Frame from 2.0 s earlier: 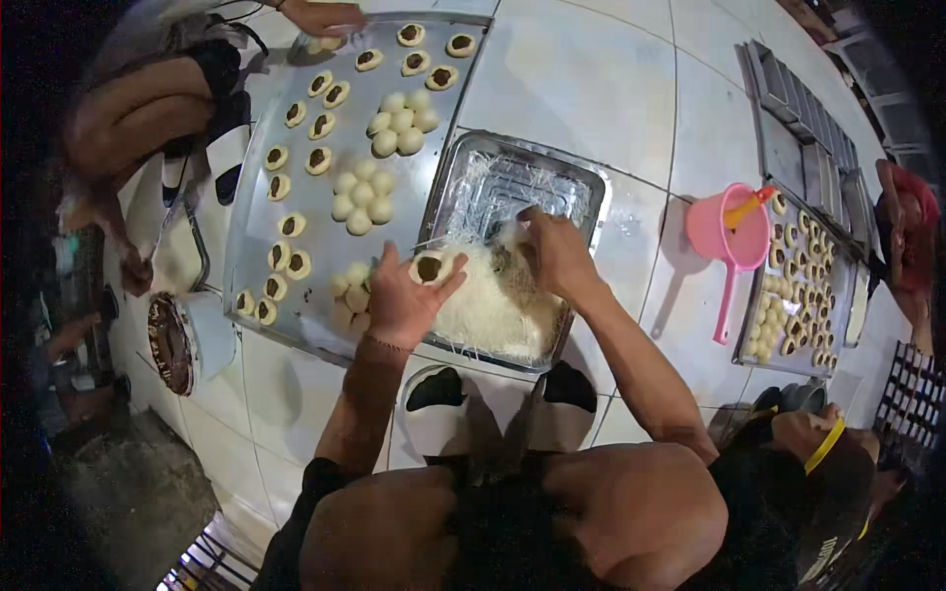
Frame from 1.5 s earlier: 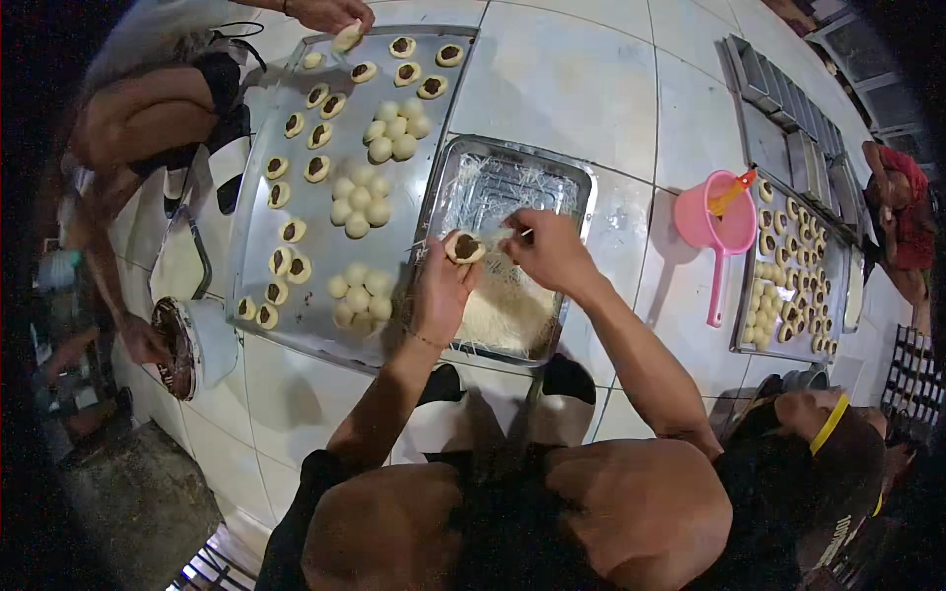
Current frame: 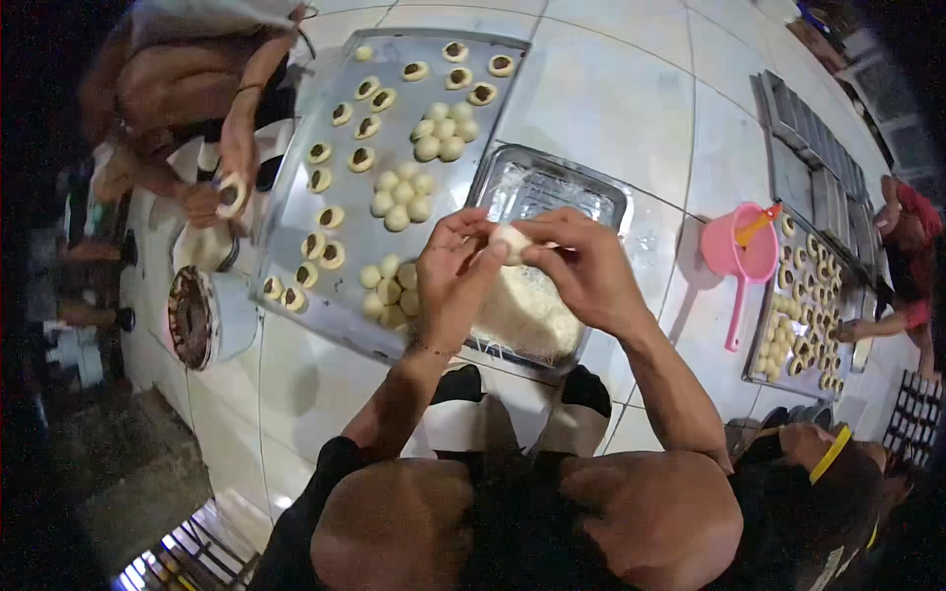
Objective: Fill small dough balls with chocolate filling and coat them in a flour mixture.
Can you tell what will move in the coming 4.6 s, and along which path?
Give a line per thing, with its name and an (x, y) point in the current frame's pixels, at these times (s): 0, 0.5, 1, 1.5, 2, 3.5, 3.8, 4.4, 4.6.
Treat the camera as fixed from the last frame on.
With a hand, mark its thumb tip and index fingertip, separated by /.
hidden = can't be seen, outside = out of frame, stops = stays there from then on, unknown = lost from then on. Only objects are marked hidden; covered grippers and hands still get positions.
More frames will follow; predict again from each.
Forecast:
chocolate-filled dough piece: (510, 242) (517, 244) (474, 288) (368, 223) (358, 227) stops
chocolate-filled dough piece: (331, 254) (331, 254) (331, 254) (331, 254) (317, 235) (502, 257) (506, 261) (506, 262) (488, 270)
left hand: (494, 248)/(480, 206) (500, 257)/(502, 226) (456, 281)/(477, 279) (376, 230)/(360, 216) (315, 249)/(312, 236) (489, 269)/(472, 225) (493, 258)/(485, 221) (481, 263)/(488, 243) (484, 271)/(502, 258)
right hand: (531, 254)/(522, 239) (544, 245)/(537, 236) (489, 302)/(480, 273) (557, 264)/(544, 254) (568, 270)/(562, 263) (518, 279)/(511, 265) (518, 265)/(512, 251) (523, 264)/(515, 254) (510, 274)/(501, 262)

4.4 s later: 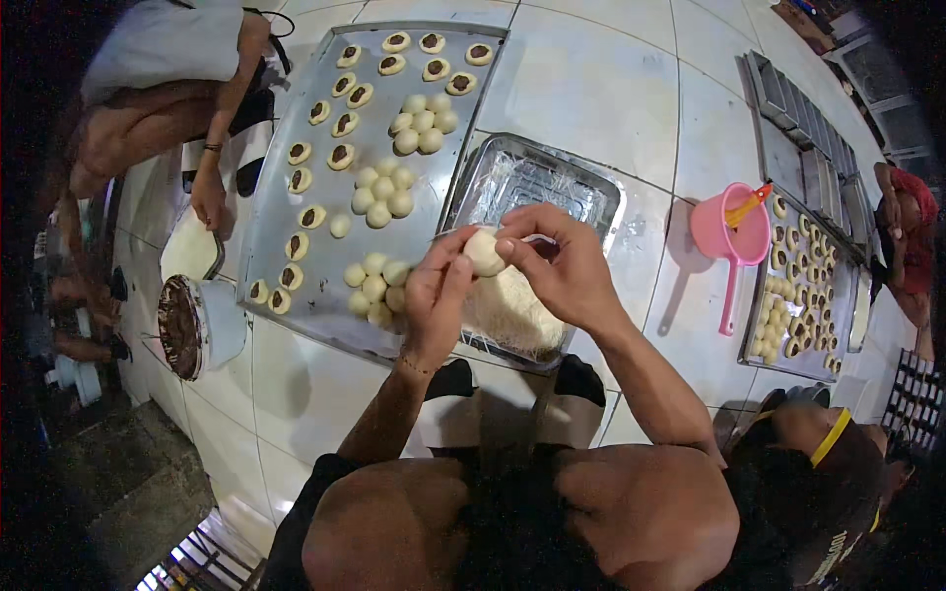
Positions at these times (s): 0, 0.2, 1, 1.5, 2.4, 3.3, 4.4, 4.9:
chocolate-filled dough piece: (485, 253) (467, 262) (333, 235) (327, 242) stops
chocolate-filled dough piece: (310, 217) (310, 217) (310, 217) (304, 197) (493, 240) (494, 243) (430, 286) (330, 224)
left hand: (462, 255)/(468, 234) (465, 264)/(483, 249) (344, 243)/(324, 226) (302, 200)/(311, 196) (494, 250)/(498, 228) (485, 253)/(461, 194) (419, 270)/(441, 259) (328, 232)/(320, 211)
right hand: (505, 254)/(496, 244) (491, 265)/(482, 253) (546, 226)/(540, 207) (542, 281)/(537, 268) (519, 246)/(522, 230) (503, 242)/(493, 221) (453, 289)/(436, 280) (506, 234)/(500, 223)

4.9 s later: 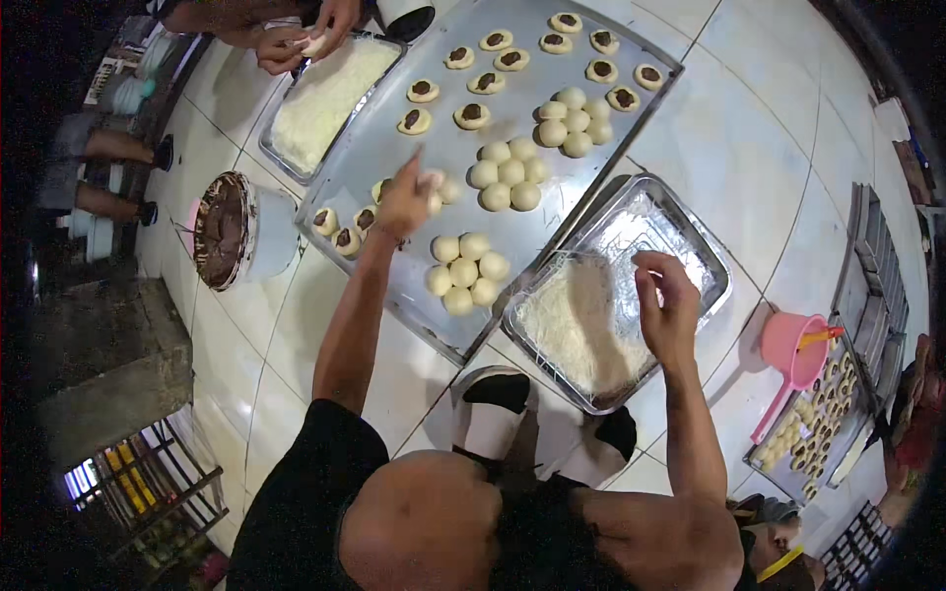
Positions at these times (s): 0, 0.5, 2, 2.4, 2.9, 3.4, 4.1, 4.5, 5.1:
chocolate-filled dough piece: (381, 191) (391, 171) (614, 289) (627, 302) (616, 291) (549, 312) (404, 191) stops
chocolate-filled dough piece: (365, 219) (365, 219) (365, 219) (365, 219) (365, 219) (365, 219) (365, 219) (394, 186) (604, 273)
left hand: (419, 187)/(418, 162) (381, 168)/(389, 153) (585, 292)/(613, 249) (623, 306)/(627, 235) (600, 297)/(604, 264) (540, 297)/(562, 294) (371, 245)/(369, 243) (368, 199)/(384, 175) (589, 274)/(601, 266)
right hand: (625, 282)/(623, 268) (624, 329)/(624, 316) (622, 309)/(625, 297) (632, 306)/(638, 288) (631, 313)/(632, 300) (576, 322)/(572, 309) (605, 306)/(608, 297) (609, 350)/(610, 344) (608, 301)/(616, 285)

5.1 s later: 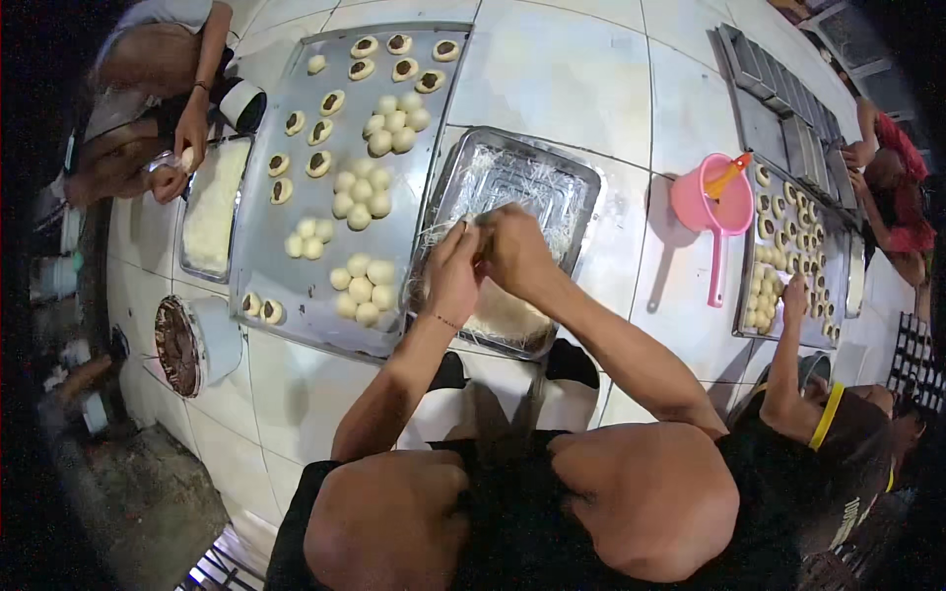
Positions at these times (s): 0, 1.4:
left hand: (463, 234)/(476, 223) (469, 240)/(447, 197)

